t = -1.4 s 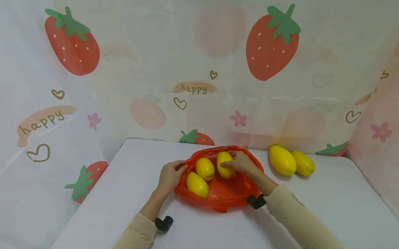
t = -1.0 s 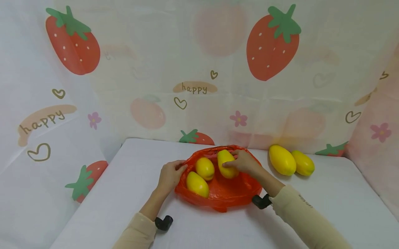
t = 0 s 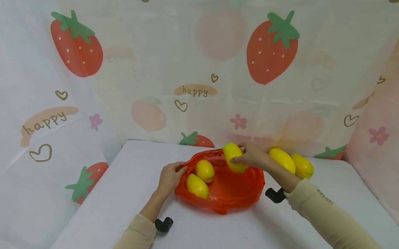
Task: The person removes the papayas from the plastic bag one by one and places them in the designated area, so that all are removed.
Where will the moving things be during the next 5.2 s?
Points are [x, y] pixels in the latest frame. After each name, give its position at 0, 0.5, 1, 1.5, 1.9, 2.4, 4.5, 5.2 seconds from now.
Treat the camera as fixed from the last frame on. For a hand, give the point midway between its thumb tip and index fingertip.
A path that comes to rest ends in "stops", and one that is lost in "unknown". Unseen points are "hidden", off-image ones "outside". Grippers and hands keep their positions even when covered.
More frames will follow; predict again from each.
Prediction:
yellow papaya: [236, 158] [243, 150] [250, 145] [261, 142] [274, 135] [285, 137] [313, 149] hidden
right hand: [229, 152] [237, 144] [244, 140] [255, 137] [267, 131] [279, 132] [307, 144] unknown

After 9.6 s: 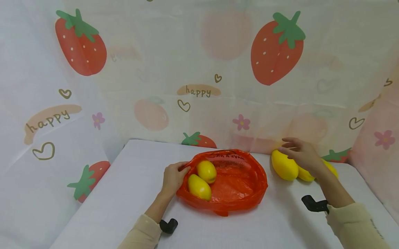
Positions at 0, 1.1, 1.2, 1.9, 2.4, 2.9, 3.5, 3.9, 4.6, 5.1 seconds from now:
right hand: [272, 143] [242, 149] [240, 149] [216, 162] [204, 172] [198, 181] [196, 182] [196, 182] [199, 182] [202, 181]

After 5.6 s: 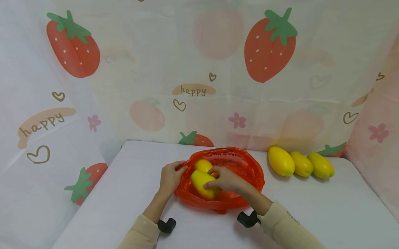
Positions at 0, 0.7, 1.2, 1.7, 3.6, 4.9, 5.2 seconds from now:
yellow papaya: [205, 185] [210, 178] [214, 175] [218, 170] [260, 155] [285, 167] [292, 173]
right hand: [203, 177] [209, 171] [212, 167] [216, 163] [256, 149] [281, 161] [287, 167]

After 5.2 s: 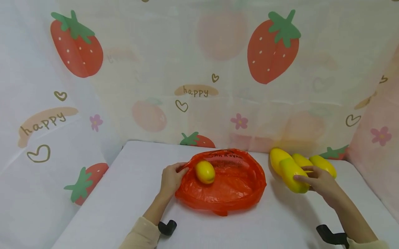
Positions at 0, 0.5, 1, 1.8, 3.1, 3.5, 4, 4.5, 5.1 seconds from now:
yellow papaya: [294, 176] [302, 184] [307, 190] [307, 193] [311, 192] stops
right hand: [289, 169] [296, 175] [300, 181] [299, 184] [286, 171] [270, 167] [253, 163] [242, 161] [231, 160]

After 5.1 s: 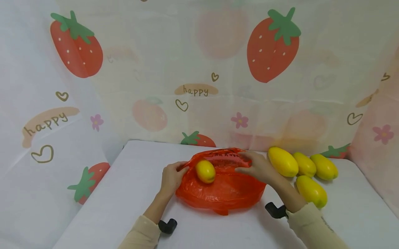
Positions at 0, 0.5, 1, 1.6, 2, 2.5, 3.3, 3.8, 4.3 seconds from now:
yellow papaya: [206, 172] [206, 172] [206, 172] [205, 171] [205, 172] [205, 172] [208, 173] [215, 172] [225, 173]
right hand: [231, 159] [218, 160] [209, 162] [203, 162] [200, 161] [200, 164] [202, 164] [208, 163] [217, 163]

